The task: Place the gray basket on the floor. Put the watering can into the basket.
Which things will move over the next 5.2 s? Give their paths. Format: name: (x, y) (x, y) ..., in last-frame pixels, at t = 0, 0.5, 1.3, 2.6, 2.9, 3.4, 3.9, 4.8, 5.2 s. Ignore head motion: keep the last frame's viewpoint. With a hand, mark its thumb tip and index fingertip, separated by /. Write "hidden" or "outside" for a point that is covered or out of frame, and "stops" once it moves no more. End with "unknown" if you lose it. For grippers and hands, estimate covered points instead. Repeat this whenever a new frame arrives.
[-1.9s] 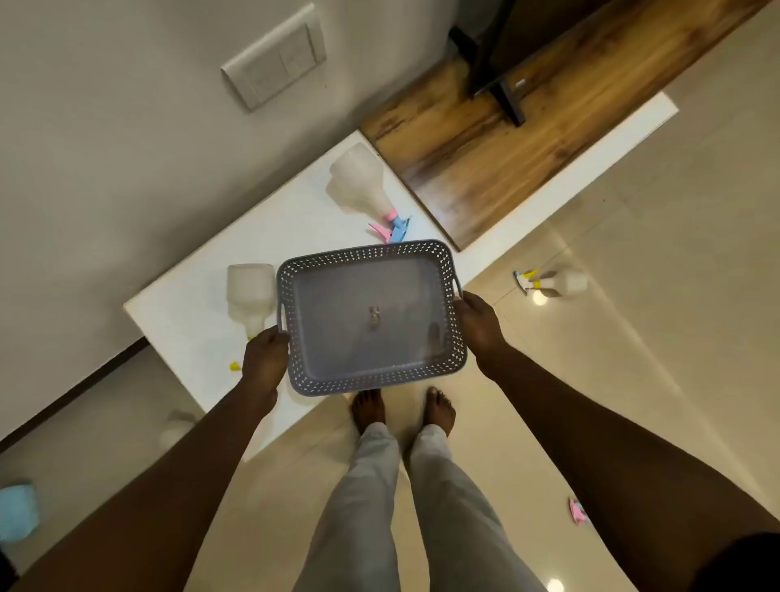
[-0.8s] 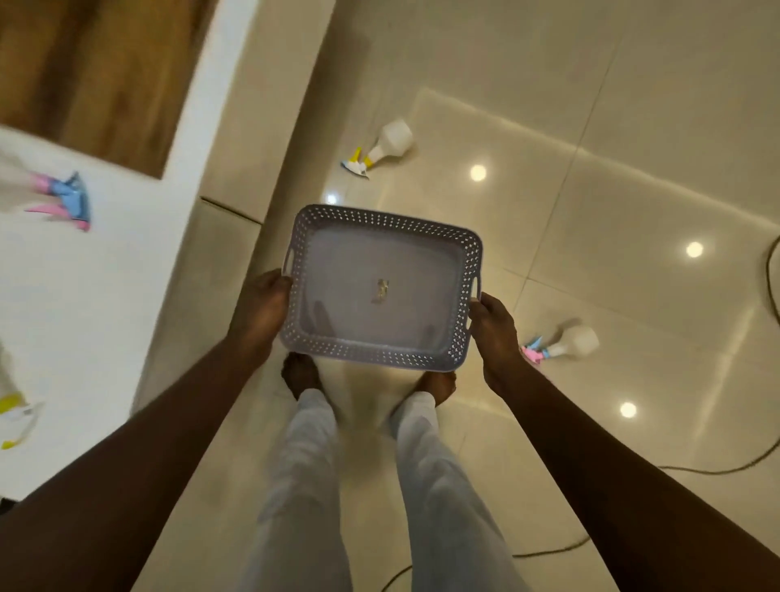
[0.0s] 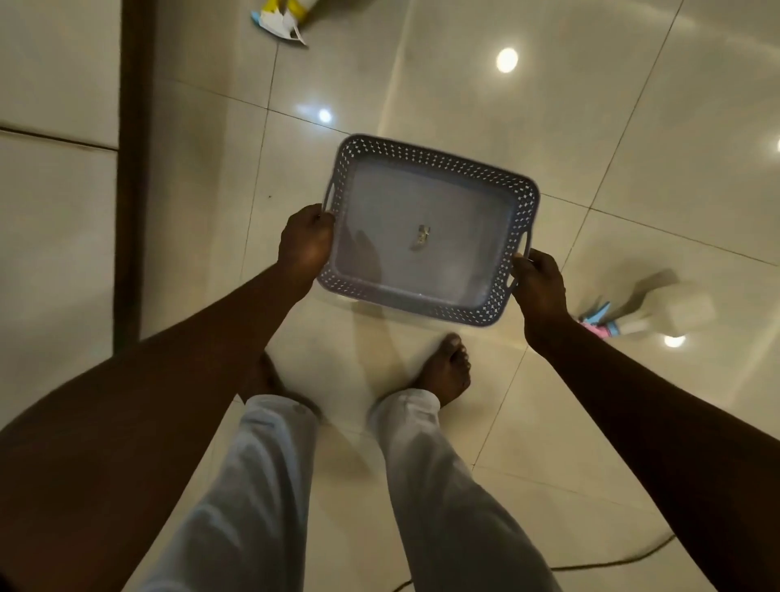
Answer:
spray bottle with blue head and pink trigger: outside outside outside outside outside (332, 178) (386, 183) stops
left hand: (327, 219)/(341, 228) (322, 204)/(307, 189) outside unknown
right hand: (514, 258)/(518, 255) (507, 252)/(535, 242) outside unknown

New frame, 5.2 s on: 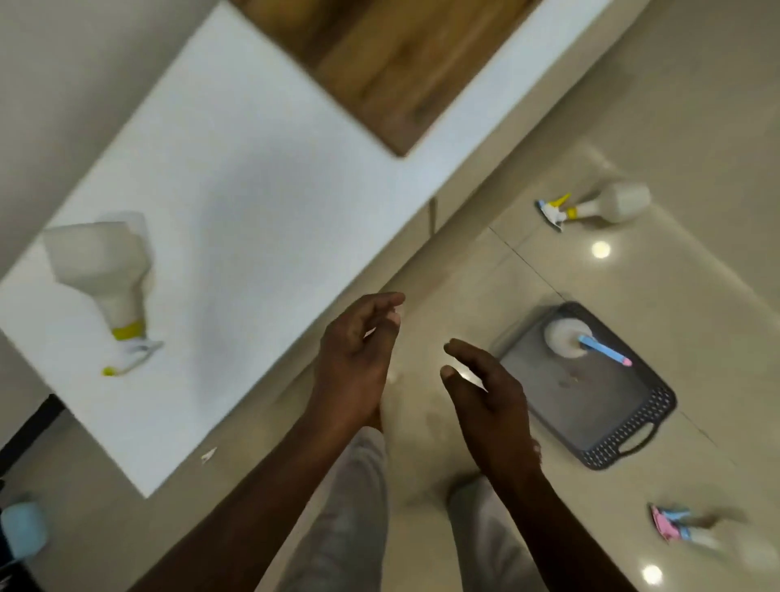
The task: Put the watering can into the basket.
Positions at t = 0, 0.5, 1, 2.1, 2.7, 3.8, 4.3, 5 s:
spray bottle with white head and yellow nozzle: (107, 278) (107, 278) (109, 269) (574, 406) (537, 382) (539, 372) stops
left hand: (393, 313)/(407, 293) (14, 276)/(10, 249) (44, 247)/(58, 237) (587, 371)/(568, 387) (549, 360)/(528, 368) (542, 286)/(539, 289) (617, 208)/(608, 229) (629, 202)/(625, 212)
right hand: (446, 372)/(446, 344) (184, 272)/(182, 246) (92, 241)/(125, 225) (621, 401)/(617, 399) (564, 375)/(548, 389) (670, 395)/(661, 391) (662, 212)/(670, 192) (629, 207)/(638, 190)

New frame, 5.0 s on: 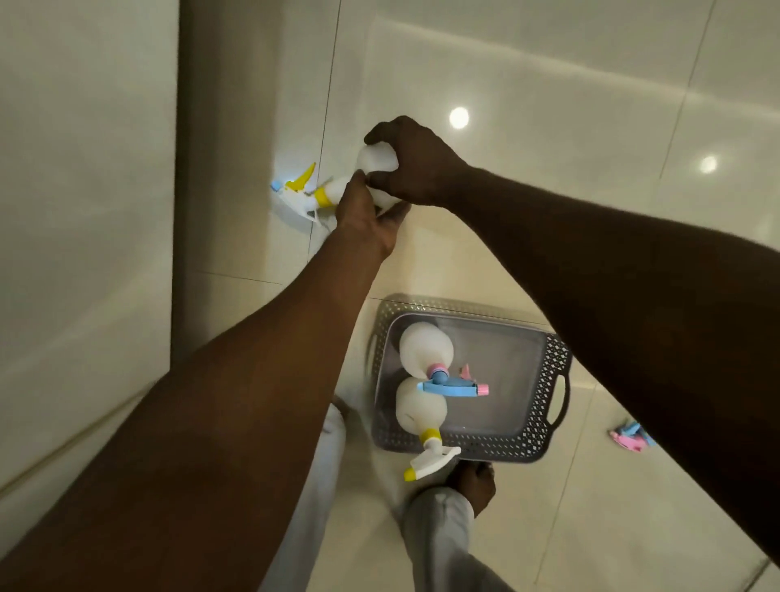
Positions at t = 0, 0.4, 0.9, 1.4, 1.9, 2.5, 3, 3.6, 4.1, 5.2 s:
spray bottle with yellow trigger and blue nozzle: (369, 178) (478, 195) (586, 376) (507, 378) (483, 356) stops
spray bottle with pink head and blue trigger: (634, 436) (634, 436) (634, 436) (634, 436) (634, 436) (634, 436) (634, 436) (634, 436) (699, 438) (488, 429)
left hand: (369, 167)/(381, 173) (484, 206)/(470, 203) (622, 424)/(567, 377) (528, 403)/(484, 380) (497, 385)/(465, 365) (602, 474)/(562, 438) (738, 530)/(728, 520) (728, 453)/(708, 460) (730, 450)/(712, 440) (515, 453)/(472, 438)
right hand: (370, 179)/(372, 141) (497, 229)/(517, 176) (609, 431)/(636, 362) (520, 418)/(532, 358) (495, 390)/(502, 340) (613, 482)/(619, 429) outside (736, 441)/(722, 402) (726, 447)/(709, 414) (511, 467)/(505, 420)

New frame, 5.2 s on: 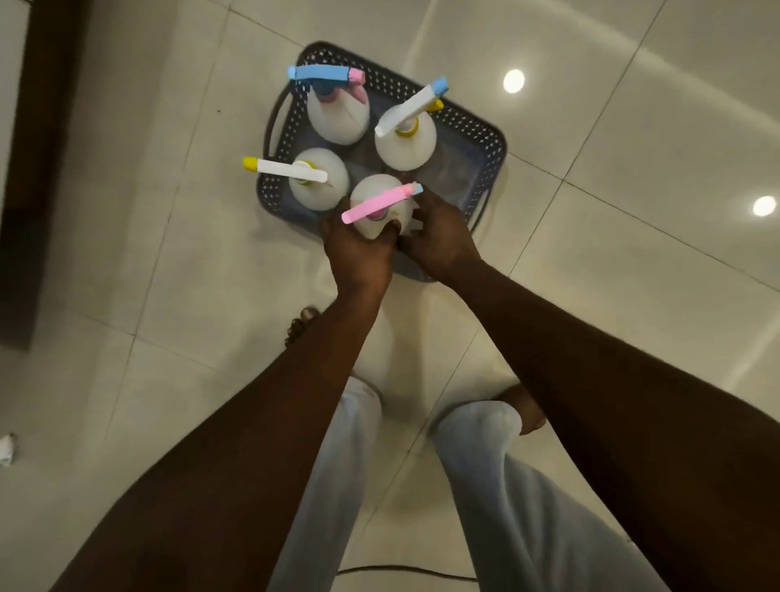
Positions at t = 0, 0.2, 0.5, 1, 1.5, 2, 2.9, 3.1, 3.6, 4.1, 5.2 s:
spray bottle with all-white head and yellow collar: (6, 449) (6, 449) (6, 449) (6, 449) (6, 449) (6, 449) (6, 449) (6, 449) (6, 449) outside outside
left hand: (398, 224)/(359, 205) (397, 220)/(358, 204) (393, 224)/(356, 206) (355, 273)/(313, 244) (121, 421)/(73, 404) outside outside outside outside outside outside
right hand: (389, 238)/(399, 188) (386, 235)/(397, 187) (392, 233)/(397, 198) (397, 278)/(400, 252) (162, 409)/(142, 384) outside outside outside outside outside outside

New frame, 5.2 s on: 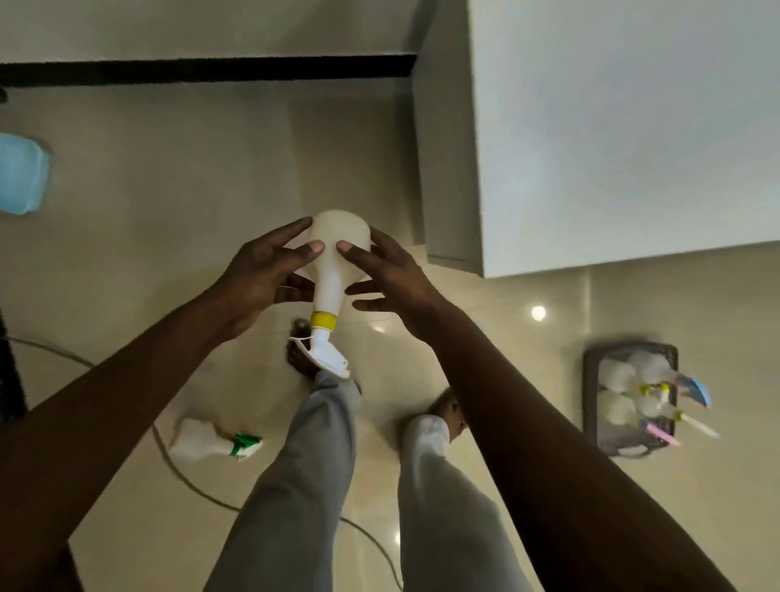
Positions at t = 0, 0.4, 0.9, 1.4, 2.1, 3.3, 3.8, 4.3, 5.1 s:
spray bottle with all-white head and yellow collar: (335, 260) (482, 359) (652, 496) (706, 529) (672, 467) (652, 432) stops
left hand: (321, 246)/(315, 218) (501, 357)/(487, 315) (706, 515)/(674, 465) (759, 540)/(719, 501) (677, 465)/(667, 463) (644, 435)/(637, 436) (722, 478)/(731, 485) outside outside
right hand: (341, 243)/(355, 228) (525, 357)/(507, 342) (717, 523)/(670, 498) (762, 549)/(712, 527) (703, 480)/(689, 468) (675, 457)/(671, 445) (729, 512)/(726, 508) outside outside

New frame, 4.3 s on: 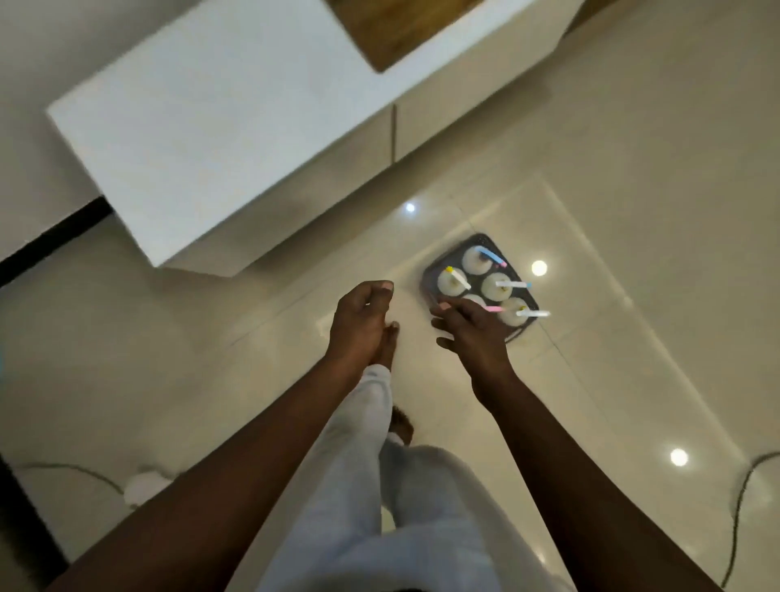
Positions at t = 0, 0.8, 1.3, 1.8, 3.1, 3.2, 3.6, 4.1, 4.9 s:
spray bottle with green trigger: (147, 487) (147, 487) (147, 487) (147, 487) (94, 521) (74, 529) (42, 522) (100, 468) (372, 361)
left hand: (385, 284)/(394, 288) outside outside outside/(61, 590) (60, 547)/(69, 539) (37, 556)/(47, 546) outside/(5, 526) (44, 474)/(67, 457) (360, 348)/(358, 346)
right hand: (442, 307)/(435, 303) (29, 552)/(31, 541) outside (45, 558)/(54, 533) (52, 525)/(81, 502) (31, 530)/(64, 509) (4, 514)/(30, 496) (71, 466)/(102, 437) (383, 355)/(394, 350)

